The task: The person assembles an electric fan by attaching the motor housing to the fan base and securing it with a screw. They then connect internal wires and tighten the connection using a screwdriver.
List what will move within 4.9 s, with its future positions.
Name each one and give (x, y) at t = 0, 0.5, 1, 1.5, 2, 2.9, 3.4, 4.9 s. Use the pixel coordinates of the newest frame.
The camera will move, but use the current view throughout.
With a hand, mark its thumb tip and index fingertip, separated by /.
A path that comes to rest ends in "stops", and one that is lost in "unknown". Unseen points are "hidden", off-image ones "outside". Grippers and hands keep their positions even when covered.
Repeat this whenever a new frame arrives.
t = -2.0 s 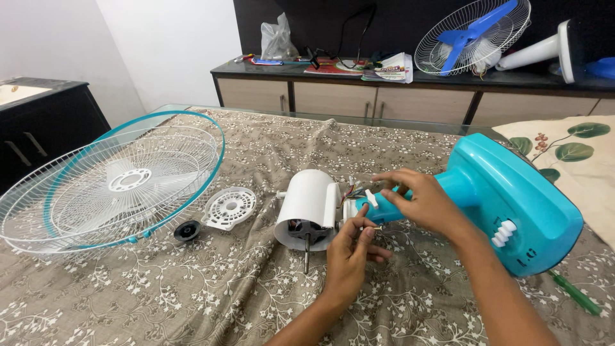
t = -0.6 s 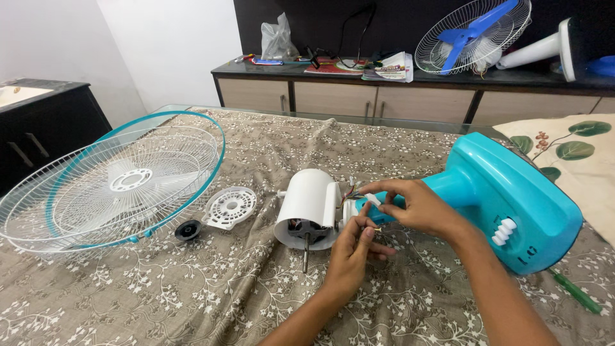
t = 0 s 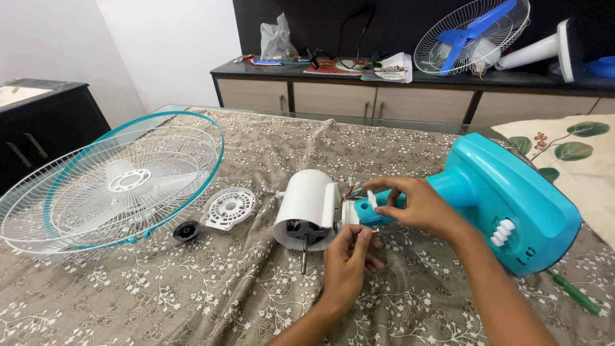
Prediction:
long metal screw: (371, 231) (365, 224) (369, 229) (370, 225) (373, 220) (372, 235) (383, 227) (362, 202)
left hand: (367, 231)/(373, 238) (356, 224)/(371, 231) (353, 223)/(368, 251) (351, 220)/(375, 228) (362, 225)/(366, 223) (364, 230)/(364, 256) (365, 228)/(376, 226) (368, 244)/(377, 240)
right hand: (376, 214)/(363, 186) (371, 228)/(368, 218) (376, 227)/(370, 219) (378, 222)/(372, 217) (383, 222)/(378, 213) (389, 233)/(379, 230) (391, 225)/(384, 218) (368, 205)/(357, 196)

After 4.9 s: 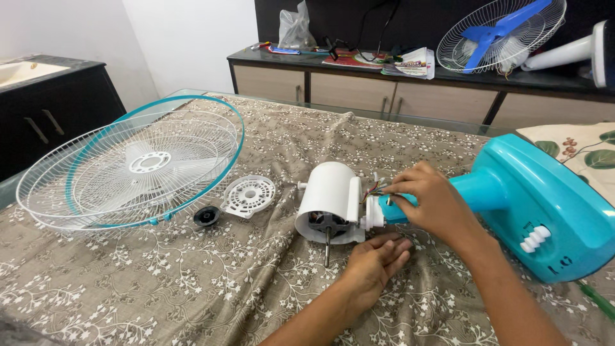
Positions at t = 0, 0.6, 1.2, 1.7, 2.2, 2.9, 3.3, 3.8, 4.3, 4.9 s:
left hand: (390, 241)/(397, 238) (392, 237)/(400, 239) (395, 237)/(399, 238) (381, 228)/(392, 235) (388, 234)/(392, 224) (394, 232)/(392, 218) (396, 237)/(389, 220) (398, 227)/(393, 211) (402, 229)/(398, 221) (400, 231)/(399, 220)
right hand: (395, 202)/(384, 192) (396, 204)/(384, 196) (391, 203)/(389, 196) (386, 202)/(389, 196) (386, 196)/(392, 194) (390, 198)/(388, 188) (397, 199)/(393, 191) (392, 198)/(389, 191) (406, 202)/(390, 195) (411, 201)/(397, 200)

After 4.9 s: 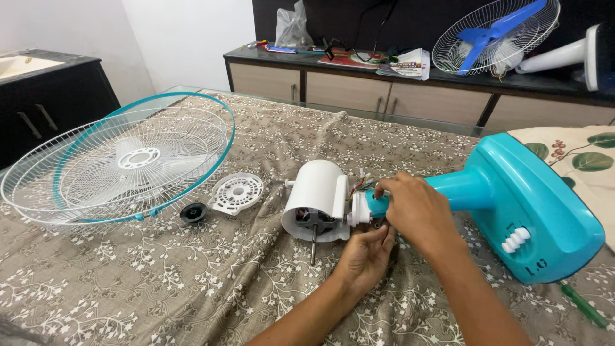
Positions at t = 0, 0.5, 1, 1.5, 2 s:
left hand: (384, 229)/(384, 218) (387, 227)/(388, 222) (370, 214)/(384, 211) (359, 210)/(381, 205) (361, 207)/(382, 206)
right hand: (394, 199)/(381, 198) (399, 210)/(380, 193) (387, 197)/(377, 190) stops

